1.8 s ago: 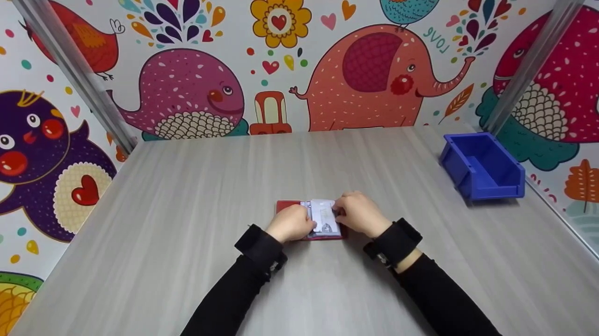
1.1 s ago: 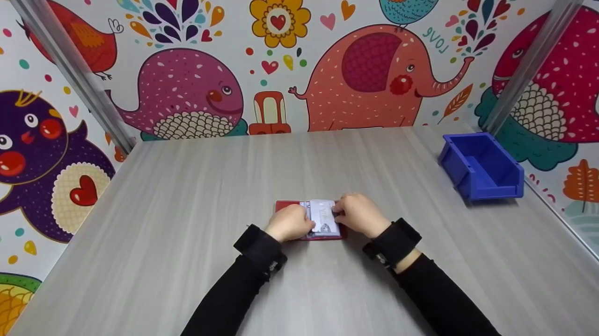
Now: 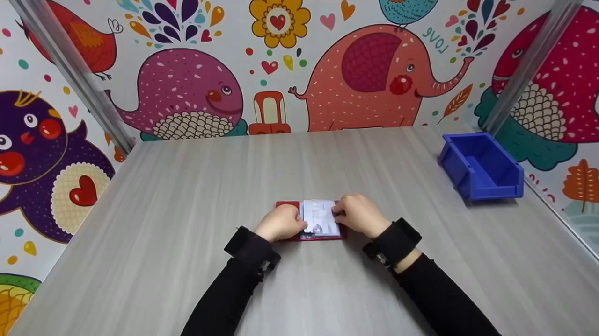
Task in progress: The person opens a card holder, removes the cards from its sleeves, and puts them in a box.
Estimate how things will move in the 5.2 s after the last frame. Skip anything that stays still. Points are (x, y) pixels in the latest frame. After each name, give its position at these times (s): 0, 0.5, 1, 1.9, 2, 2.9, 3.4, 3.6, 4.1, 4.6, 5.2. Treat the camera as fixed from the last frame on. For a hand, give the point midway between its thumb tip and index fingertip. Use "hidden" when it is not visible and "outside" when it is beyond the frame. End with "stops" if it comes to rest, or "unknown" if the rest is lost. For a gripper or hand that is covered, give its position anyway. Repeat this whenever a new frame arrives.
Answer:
white VIP card: (316, 217) (310, 216) (305, 215) (302, 200) (304, 199) (318, 192) (321, 192) (321, 192) (321, 193) (329, 186) (352, 173)
left hand: (297, 229) (291, 229) (286, 228) (286, 218) (288, 217) (306, 212) (309, 214) (310, 214) (311, 215) (305, 211) (280, 210)
right hand: (338, 224) (336, 224) (335, 223) (329, 213) (328, 211) (330, 210) (334, 210) (335, 209) (336, 209) (343, 201) (365, 189)

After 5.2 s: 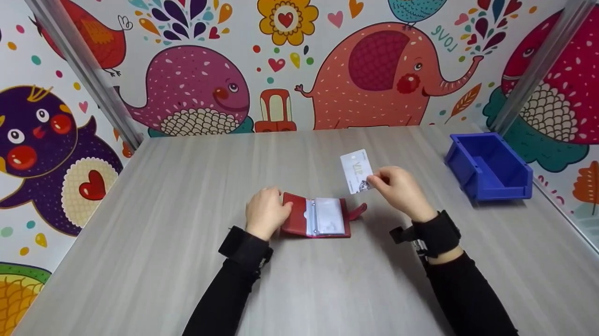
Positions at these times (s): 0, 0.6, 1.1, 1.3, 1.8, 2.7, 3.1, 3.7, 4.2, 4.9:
white VIP card: (358, 172) (371, 166) (404, 157) (425, 152) (477, 145) (500, 156) (497, 160) (486, 183) stops
right hand: (371, 187) (384, 182) (417, 171) (438, 167) (490, 161) (517, 169) (516, 171) (513, 168) (500, 161) (440, 163)

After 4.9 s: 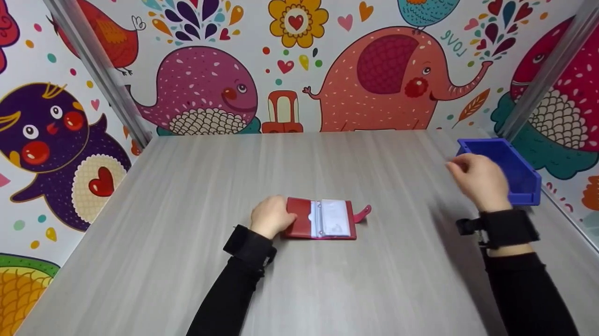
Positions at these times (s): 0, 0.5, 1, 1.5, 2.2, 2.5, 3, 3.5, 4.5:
right hand: (448, 167) (400, 179) (367, 194) (349, 206) (346, 211) (345, 211) (344, 214) (339, 218) (331, 220)

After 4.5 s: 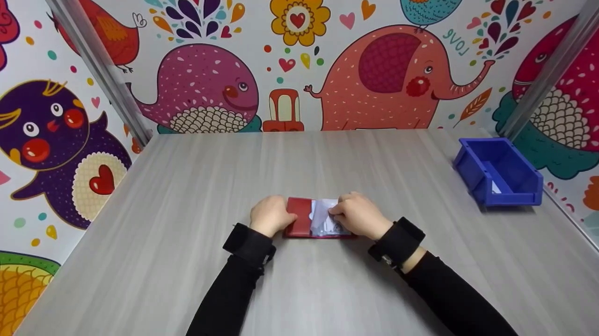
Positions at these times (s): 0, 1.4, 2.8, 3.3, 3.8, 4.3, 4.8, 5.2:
left hand: (290, 220) (321, 226) (300, 219) (296, 218) (291, 222) stops

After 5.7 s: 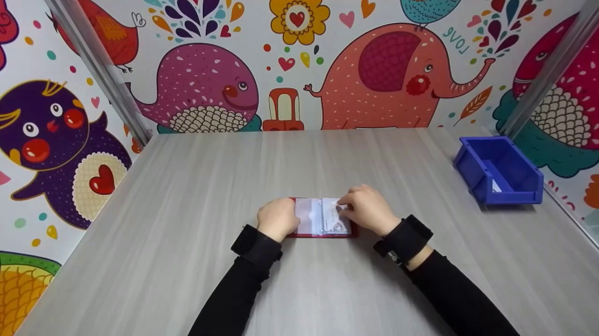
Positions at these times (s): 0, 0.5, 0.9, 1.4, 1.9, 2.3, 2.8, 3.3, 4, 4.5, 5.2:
left hand: (292, 221) (291, 222) (291, 222) (292, 222) (297, 220) (310, 220) (316, 226) stops

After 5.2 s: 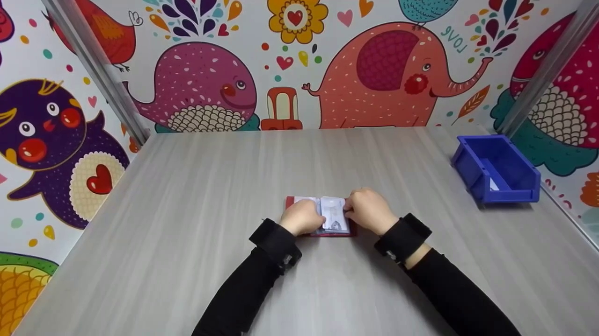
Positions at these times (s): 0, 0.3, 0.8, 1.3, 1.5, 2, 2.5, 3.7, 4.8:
white VIP card: (333, 214) (332, 214) (327, 213) (322, 213) (320, 212) (314, 210) (314, 200) (328, 195) (331, 197)
left hand: (319, 224) (317, 223) (311, 222) (307, 223) (306, 223) (299, 221) (297, 214) (312, 211) (313, 216)
right hand: (346, 216) (346, 216) (345, 217) (345, 217) (345, 217) (346, 217) (345, 218) (343, 203) (344, 207)

